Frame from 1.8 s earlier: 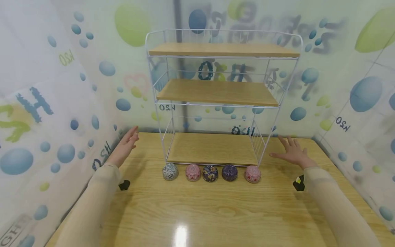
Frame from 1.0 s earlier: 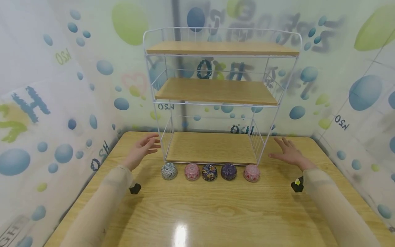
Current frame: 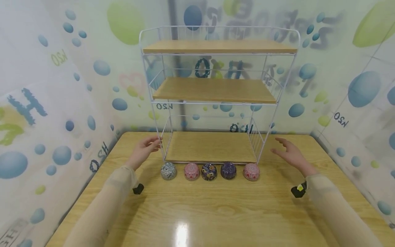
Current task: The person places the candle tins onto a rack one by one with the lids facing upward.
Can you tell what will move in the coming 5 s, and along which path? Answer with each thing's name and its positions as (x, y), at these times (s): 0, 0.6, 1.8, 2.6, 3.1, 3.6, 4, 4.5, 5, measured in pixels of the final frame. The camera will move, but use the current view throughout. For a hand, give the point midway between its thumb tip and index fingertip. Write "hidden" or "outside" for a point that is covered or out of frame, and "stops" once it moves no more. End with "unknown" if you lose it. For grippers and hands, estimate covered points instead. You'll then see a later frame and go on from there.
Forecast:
right hand: (271, 144) (271, 147) (253, 166) (248, 170) (246, 172) (245, 172) (246, 172) (246, 169) (247, 167)

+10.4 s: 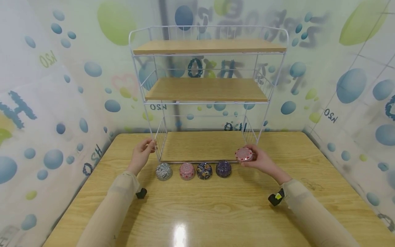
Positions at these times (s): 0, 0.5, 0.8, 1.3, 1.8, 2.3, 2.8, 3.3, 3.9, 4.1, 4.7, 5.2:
pink candle tin with red hearts: (244, 155) (244, 155) (244, 155) (243, 154) (243, 152) (245, 144) (247, 138) (246, 131) (246, 123) (245, 119) (242, 112) (236, 106)
right hand: (239, 156) (239, 156) (239, 156) (239, 155) (239, 152) (240, 145) (242, 138) (241, 132) (240, 123) (240, 119) (237, 112) (230, 106)

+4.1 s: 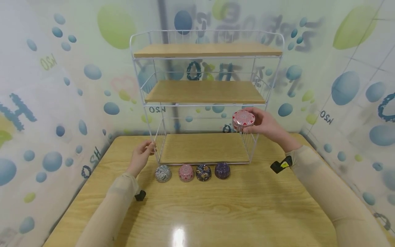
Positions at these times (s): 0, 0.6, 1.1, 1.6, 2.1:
pink candle tin with red hearts: (243, 121) (241, 114) (234, 108) (228, 97) (216, 82)
right hand: (238, 121) (235, 113) (229, 108) (222, 97) (210, 82)

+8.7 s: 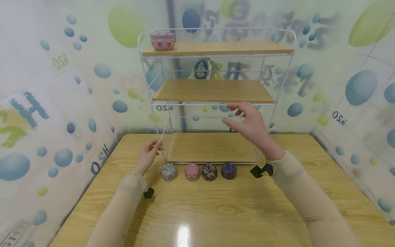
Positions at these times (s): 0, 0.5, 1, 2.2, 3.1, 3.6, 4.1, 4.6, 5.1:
dark purple patterned candle tin: (229, 171) (229, 171) (229, 171) (229, 170) (230, 171) (230, 172) (230, 172) (229, 168) (228, 163)
right hand: (221, 113) (226, 143) (226, 157) (223, 168) (225, 170) (225, 172) (224, 172) (224, 168) (223, 163)

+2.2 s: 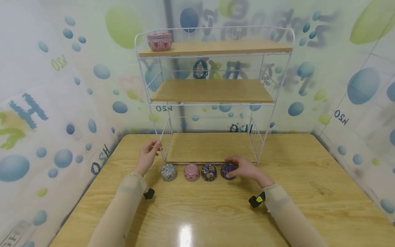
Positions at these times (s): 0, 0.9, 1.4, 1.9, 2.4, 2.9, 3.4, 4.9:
dark purple patterned candle tin: (228, 171) (229, 171) (229, 172) (229, 172) (228, 168) (227, 163) (226, 162) (222, 152)
right hand: (222, 168) (224, 170) (224, 173) (224, 173) (223, 169) (222, 164) (222, 162) (218, 152)

